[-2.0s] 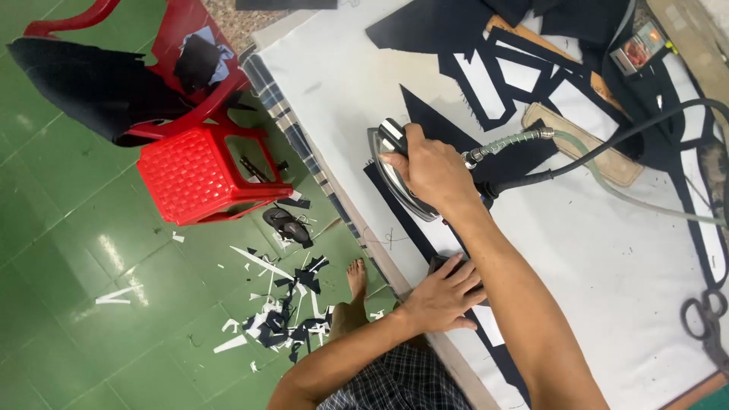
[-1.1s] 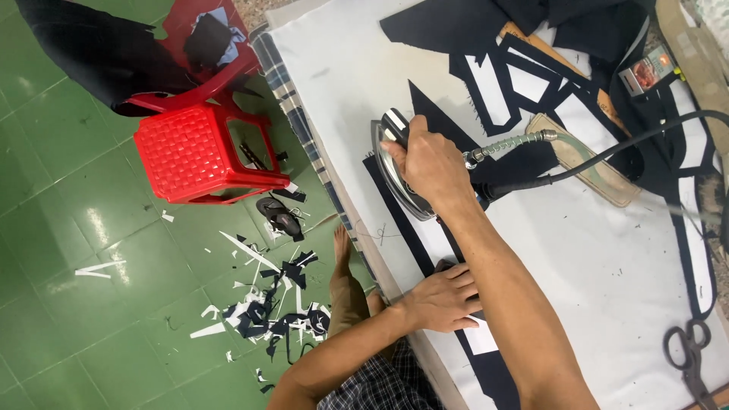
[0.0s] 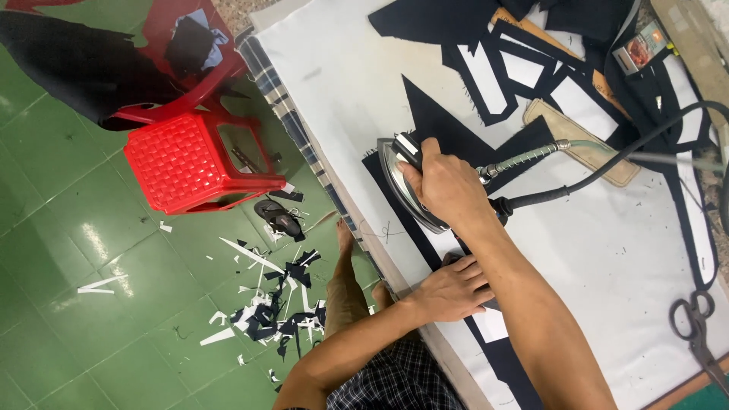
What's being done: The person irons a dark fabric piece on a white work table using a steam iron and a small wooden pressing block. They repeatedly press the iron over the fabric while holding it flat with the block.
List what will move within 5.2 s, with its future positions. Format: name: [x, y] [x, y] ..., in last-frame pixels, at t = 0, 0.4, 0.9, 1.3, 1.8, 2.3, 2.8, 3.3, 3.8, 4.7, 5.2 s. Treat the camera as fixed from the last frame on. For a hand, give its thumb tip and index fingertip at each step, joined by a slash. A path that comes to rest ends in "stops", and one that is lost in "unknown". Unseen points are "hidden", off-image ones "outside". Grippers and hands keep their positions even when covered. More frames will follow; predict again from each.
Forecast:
steam iron: [421, 184] [421, 183] [422, 183] [423, 184] [424, 183] [422, 183] [421, 182] [416, 169] [413, 156] [414, 155] [466, 237]
dark rectangular pressing block: [475, 280] [474, 279] [478, 278] [478, 282] [478, 279] [474, 279] [468, 278] [462, 275] [407, 254] [356, 208] [389, 173]
left hand: [487, 309]/[497, 291] [486, 306]/[496, 291] [493, 310]/[503, 293] [479, 283]/[452, 235] [483, 314]/[493, 296] [489, 314]/[504, 283] [469, 295]/[496, 283] [464, 295]/[492, 284] [403, 276]/[415, 249] [360, 230]/[364, 204] [395, 197]/[399, 171]
right hand: [400, 169]/[426, 161] [402, 167]/[425, 160] [404, 166]/[425, 161] [405, 167]/[426, 163] [394, 173]/[431, 167] [398, 172]/[425, 158] [399, 172]/[425, 158] [399, 159]/[420, 146] [390, 140]/[412, 127] [398, 145]/[416, 135] [448, 230]/[468, 221]

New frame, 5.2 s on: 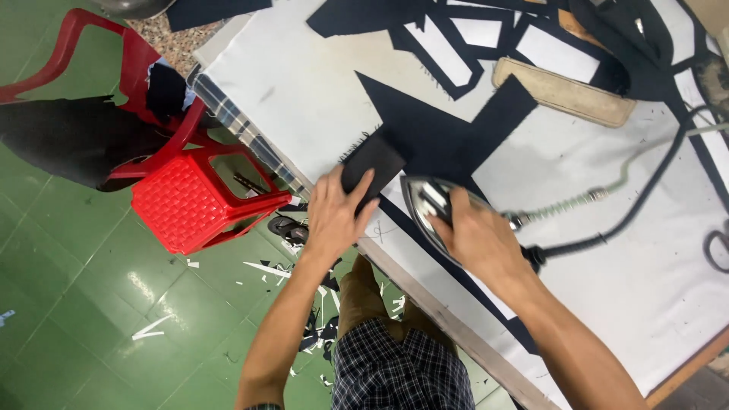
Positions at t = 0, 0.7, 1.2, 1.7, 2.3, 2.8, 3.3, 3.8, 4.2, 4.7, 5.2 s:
steam iron: [453, 223] [469, 242] [450, 222] [450, 218] [448, 219] [448, 218] [449, 219] [468, 244] [473, 250] stops
dark rectangular pressing block: [364, 174] [384, 155] [383, 155] [383, 155] [379, 135] [378, 123] [367, 136] stops
left hand: [375, 198]/[372, 171] [386, 173]/[392, 155] [384, 173]/[391, 155] [384, 171]/[391, 152] [379, 149]/[385, 131] [378, 139]/[383, 121] [398, 201]/[400, 183] [405, 215]/[405, 185] [416, 193]/[402, 189] [418, 189]/[401, 183] [384, 160]/[375, 130]
right hand: [433, 221]/[453, 205] [452, 253]/[471, 227] [434, 229]/[454, 204] [431, 223]/[452, 205] [434, 223]/[454, 207] [431, 222]/[452, 206] [434, 223]/[454, 213] [455, 251]/[474, 242] [464, 259]/[483, 246] stops

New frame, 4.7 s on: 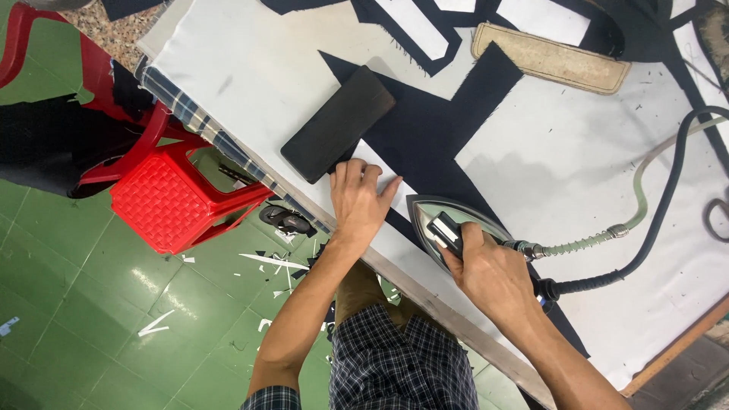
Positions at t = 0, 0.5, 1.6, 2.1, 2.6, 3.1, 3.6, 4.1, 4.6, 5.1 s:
steam iron: [460, 240] [460, 239] [462, 239] [414, 192] [405, 189] stops
dark rectangular pressing block: [338, 124] [342, 120] [317, 107] [301, 91] [282, 85] stops
left hand: [397, 178]/[378, 174] [357, 151]/[344, 120] [349, 150]/[351, 140] [309, 121]/[288, 80] [290, 107]/[268, 85] stops
right hand: [447, 250]/[467, 236] [447, 250]/[467, 237] [446, 252]/[467, 234] [390, 199]/[416, 182] [401, 231]/[414, 191] [430, 253]/[426, 214] [441, 252]/[427, 214] stops

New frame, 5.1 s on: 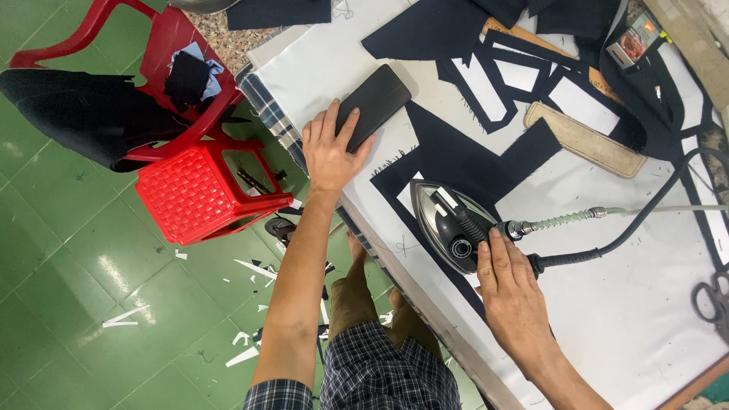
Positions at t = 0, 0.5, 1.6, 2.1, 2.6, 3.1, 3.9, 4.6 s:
steam iron: [457, 225] [456, 226] [443, 189] [444, 202] [439, 200] [443, 203] [419, 190] [420, 192]
dark rectangular pressing block: [363, 113] [364, 113] [336, 136] [329, 106] [326, 94] [309, 191] [473, 274] [479, 269]
left hand: [371, 133]/[358, 111] [371, 132]/[358, 110] [349, 153]/[336, 119] [341, 127]/[333, 91] [342, 117]/[328, 80] [324, 206]/[306, 173] [472, 292]/[515, 289] [494, 305]/[512, 282]
right hand: [481, 279]/[482, 244] [476, 270]/[481, 232] [423, 164]/[448, 162] [426, 177]/[447, 185] [426, 182]/[449, 185] [425, 180]/[448, 185] [398, 184]/[413, 162] [398, 186]/[422, 177]

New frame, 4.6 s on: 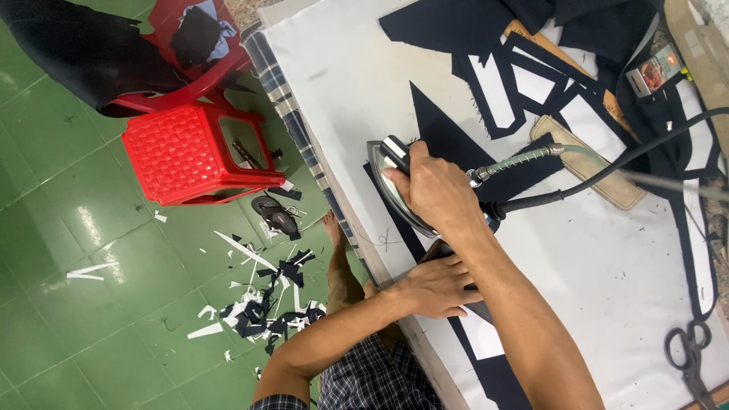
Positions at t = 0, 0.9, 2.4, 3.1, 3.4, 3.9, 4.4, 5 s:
dark rectangular pressing block: [458, 277] [459, 278] [460, 280] [459, 279] [459, 279] [460, 279] [460, 279] [335, 282]
left hand: [467, 315]/[489, 295] [471, 319]/[491, 297] [471, 321]/[488, 299] [471, 319]/[488, 299] [472, 320]/[488, 299] [471, 319]/[486, 298] [466, 307]/[491, 297] [333, 289]/[342, 270]

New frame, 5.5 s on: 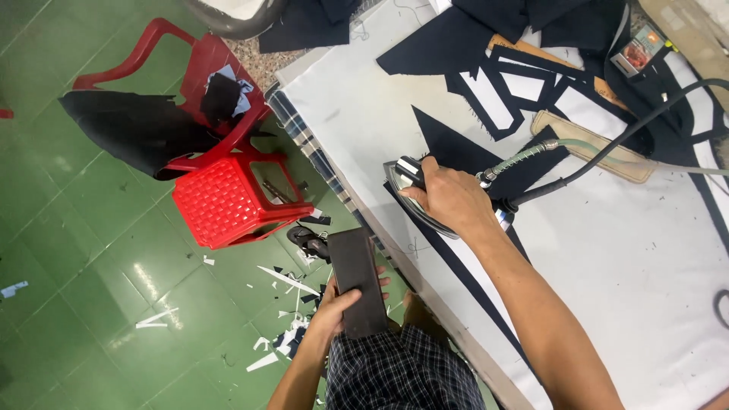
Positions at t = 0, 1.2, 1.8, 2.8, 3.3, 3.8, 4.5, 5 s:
steam iron: [431, 198] [429, 199] [429, 199] [430, 200] [431, 201] [430, 201] [429, 199] [465, 221]
dark rectangular pressing block: [357, 282] [347, 284] [347, 283] [347, 283] [347, 283] [346, 282] [345, 279] [373, 196]
left hand: [361, 295]/[370, 262] [341, 290]/[361, 260] [338, 288]/[359, 261] [336, 284]/[353, 264] [335, 284]/[352, 264] [335, 283]/[352, 264] [332, 277]/[351, 260] [378, 215]/[381, 178]
right hand: [407, 194]/[430, 181] [403, 193]/[432, 180] [403, 193]/[432, 180] [407, 194]/[428, 181] [406, 195]/[429, 181] [406, 195]/[429, 181] [406, 195]/[430, 182] [443, 214]/[465, 204]

